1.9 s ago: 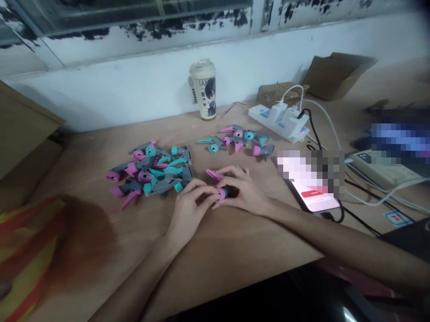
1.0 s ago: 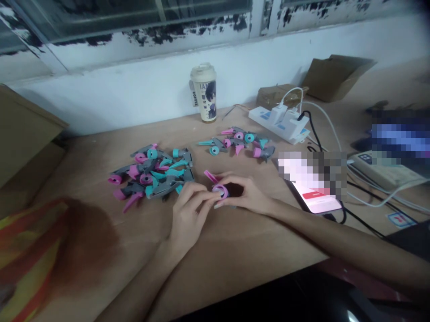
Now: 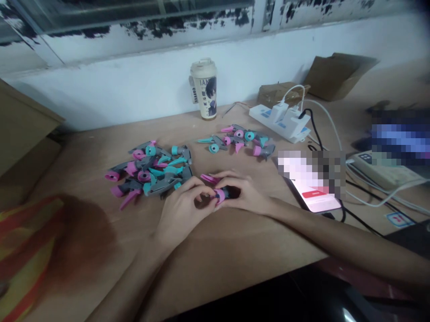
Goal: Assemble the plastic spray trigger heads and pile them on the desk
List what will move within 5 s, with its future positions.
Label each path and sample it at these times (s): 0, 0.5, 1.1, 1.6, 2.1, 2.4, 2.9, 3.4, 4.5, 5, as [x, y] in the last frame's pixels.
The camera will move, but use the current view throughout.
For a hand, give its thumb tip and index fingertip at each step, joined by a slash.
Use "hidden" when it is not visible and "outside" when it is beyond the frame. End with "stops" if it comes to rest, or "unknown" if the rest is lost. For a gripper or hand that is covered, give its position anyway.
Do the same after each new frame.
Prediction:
pink and grey spray trigger head: [221, 191] [222, 187] [189, 156] [142, 166] hidden hidden hidden hidden hidden hidden
teal and grey spray trigger head: [214, 144] [214, 144] [214, 144] [214, 144] [214, 144] [208, 150] [216, 187] [217, 193] [217, 188] [218, 188]
right hand: [217, 209]/[214, 192] [216, 201]/[215, 189] [181, 170]/[183, 152] [133, 193]/[144, 165] [220, 153]/[214, 143] [211, 158]/[204, 150] [216, 199]/[211, 187] [217, 207]/[212, 195] [218, 199]/[214, 193] [218, 199]/[215, 192]

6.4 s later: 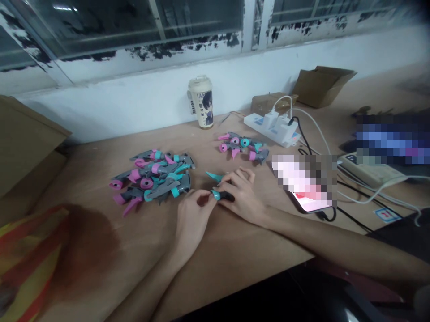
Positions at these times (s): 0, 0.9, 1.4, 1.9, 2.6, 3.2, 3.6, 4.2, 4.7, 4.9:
left hand: [212, 197]/[213, 199] [209, 190]/[211, 193] [212, 197]/[214, 197] [213, 199]/[215, 195] [213, 199]/[214, 197] [220, 204]/[222, 197] [220, 202]/[218, 191] [216, 201]/[215, 195] [219, 203]/[218, 201] [217, 205]/[214, 198]

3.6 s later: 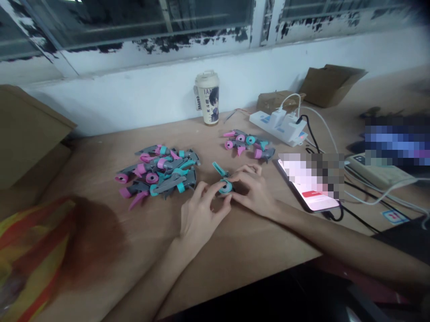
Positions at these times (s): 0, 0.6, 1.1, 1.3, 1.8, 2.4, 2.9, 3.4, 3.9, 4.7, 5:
teal and grey spray trigger head: [225, 182] [224, 182] [225, 184] [224, 185] [208, 166] [176, 166] hidden hidden hidden hidden hidden
pink and grey spray trigger head: [235, 146] [235, 146] [235, 146] [235, 146] [235, 146] [235, 146] [232, 147] [223, 180] [229, 194] stops
left hand: [226, 198]/[224, 187] [223, 197]/[222, 191] [226, 199]/[225, 197] [225, 201]/[222, 193] [227, 203]/[224, 210] [225, 202]/[225, 204] [224, 200]/[223, 194] [214, 190]/[212, 187] [226, 197]/[222, 190] [226, 200]/[224, 191] [220, 198]/[215, 192]
right hand: [227, 190]/[228, 185] [225, 191]/[226, 184] [225, 196]/[227, 187] [225, 198]/[228, 186] [205, 176]/[208, 164] [175, 176]/[170, 163] [227, 154]/[223, 145] [216, 186]/[211, 178] [220, 204]/[217, 191] [220, 206]/[218, 197] [222, 197]/[219, 192]

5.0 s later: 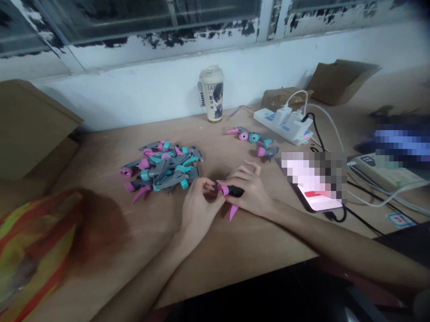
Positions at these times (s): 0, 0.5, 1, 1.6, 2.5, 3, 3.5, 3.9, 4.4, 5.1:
pink and grey spray trigger head: [232, 191] [231, 190] [230, 184] [231, 187] [233, 191] [232, 186] [226, 171] [200, 159] [206, 170] [209, 169]
left hand: [221, 194]/[216, 189] [216, 194]/[216, 196] [216, 187]/[217, 190] [219, 189]/[217, 187] [221, 193]/[220, 195] [220, 190]/[222, 189] [211, 189]/[218, 191] [235, 212]/[227, 226] [236, 208]/[233, 212] [234, 206]/[233, 209]
right hand: [223, 193]/[220, 188] [222, 191]/[220, 186] [222, 195]/[222, 179] [221, 195]/[219, 181] [222, 194]/[217, 186] [220, 194]/[220, 181] [215, 173]/[216, 168] [188, 155]/[198, 157] [199, 159]/[202, 156] [252, 138]/[251, 133]

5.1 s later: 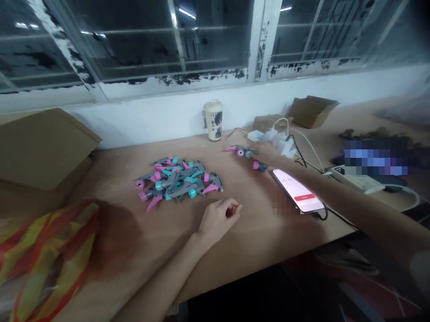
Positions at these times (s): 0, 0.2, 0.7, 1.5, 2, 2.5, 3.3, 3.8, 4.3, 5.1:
pink and grey spray trigger head: [239, 151] [239, 151] [233, 152] [249, 204] [247, 207] [238, 206] [239, 200] [238, 199] [239, 194] [240, 195]
left hand: [240, 208]/[238, 212] [240, 211]/[238, 213] [240, 210]/[239, 213] [242, 206]/[242, 205] [246, 212]/[244, 205] [238, 210]/[237, 203] [233, 203]/[229, 196] [231, 204]/[230, 209] [231, 197]/[232, 202] [234, 199]/[233, 196]
right hand: [249, 154]/[249, 150] [244, 154]/[237, 150] [235, 156]/[228, 150] [251, 213]/[247, 203] [243, 217]/[241, 206] [234, 219]/[230, 209] [234, 208]/[230, 198] [234, 206]/[230, 199] [237, 204]/[235, 191] [237, 204]/[234, 192]

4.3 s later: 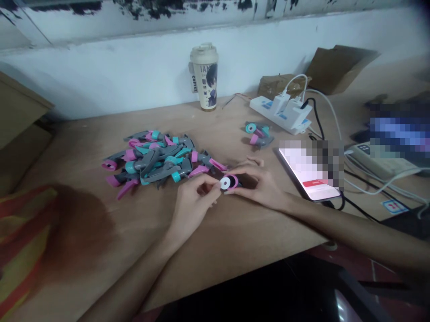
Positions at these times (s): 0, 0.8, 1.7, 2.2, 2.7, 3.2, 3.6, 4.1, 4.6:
pink and grey spray trigger head: [230, 181] [231, 182] [233, 183] [233, 184] [232, 183] [231, 178] [205, 131] [192, 143] [192, 143]
left hand: [219, 185]/[221, 191] [223, 187]/[223, 183] [224, 189]/[226, 187] [224, 187]/[223, 193] [212, 180]/[227, 182] [222, 185]/[230, 178] [217, 185]/[218, 184] [221, 191]/[220, 181] [221, 191]/[220, 181]
right hand: [228, 193]/[225, 176] [227, 193]/[224, 178] [227, 194]/[224, 181] [226, 191]/[223, 181] [227, 198]/[225, 180] [228, 189]/[226, 174] [193, 140]/[196, 130] [214, 136]/[216, 134] [248, 111]/[248, 107]

